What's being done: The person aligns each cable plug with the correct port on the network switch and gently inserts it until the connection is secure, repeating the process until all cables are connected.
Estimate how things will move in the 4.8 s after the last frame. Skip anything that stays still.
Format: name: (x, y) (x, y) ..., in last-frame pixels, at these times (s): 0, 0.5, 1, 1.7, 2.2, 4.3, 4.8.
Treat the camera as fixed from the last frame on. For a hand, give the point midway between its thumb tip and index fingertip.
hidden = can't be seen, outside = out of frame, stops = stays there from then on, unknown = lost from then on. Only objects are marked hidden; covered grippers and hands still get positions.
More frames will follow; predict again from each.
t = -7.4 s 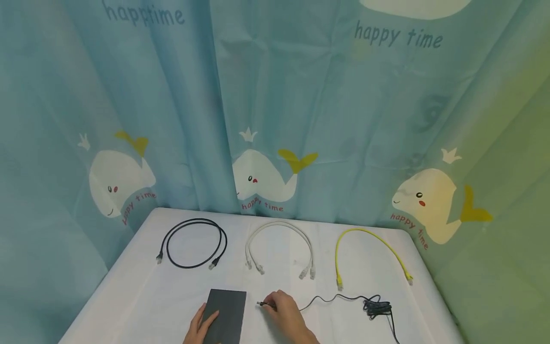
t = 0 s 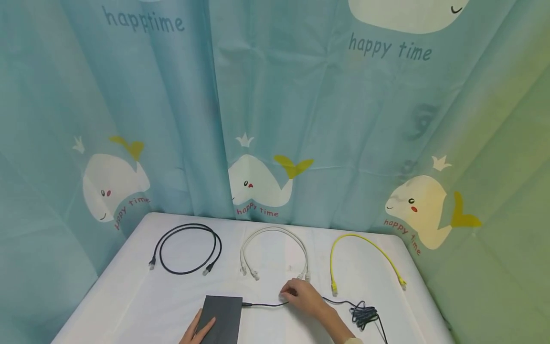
yellow ethernet cable: (364, 238) (364, 238) (364, 238) (364, 238) (360, 237) (357, 238) (353, 241)
right hand: (281, 297) (308, 279) (340, 275) (372, 274) (386, 271) (385, 293) (377, 282)

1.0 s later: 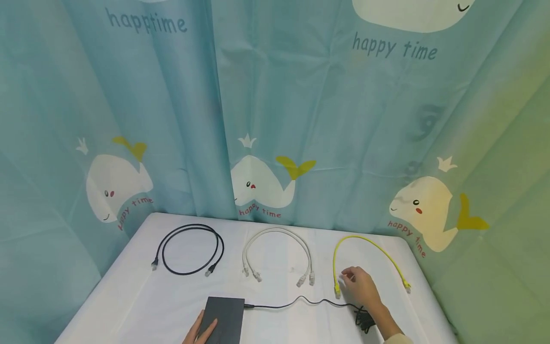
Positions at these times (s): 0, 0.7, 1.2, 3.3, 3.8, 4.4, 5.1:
yellow ethernet cable: (368, 240) (368, 240) (364, 238) (361, 240) (356, 243) (361, 258) (361, 268)
right hand: (343, 278) (376, 276) (390, 274) (389, 296) (380, 285) (356, 290) (328, 304)

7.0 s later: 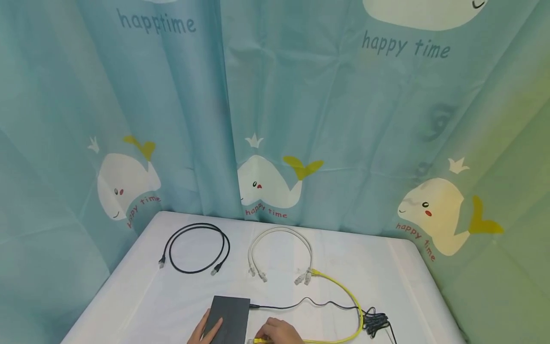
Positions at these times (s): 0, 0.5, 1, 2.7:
yellow ethernet cable: (359, 315) (357, 324) stops

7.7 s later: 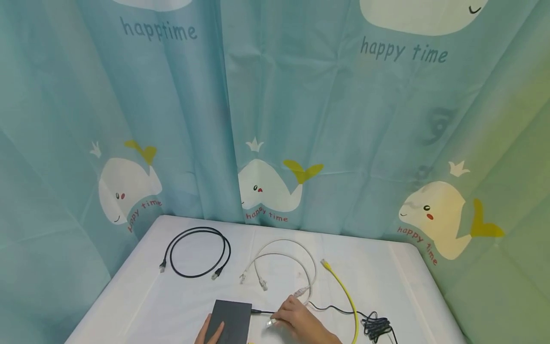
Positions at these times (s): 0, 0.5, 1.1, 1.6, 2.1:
white ethernet cable: (297, 260) (315, 284) stops
right hand: (272, 325) outside outside (252, 342) (251, 342)

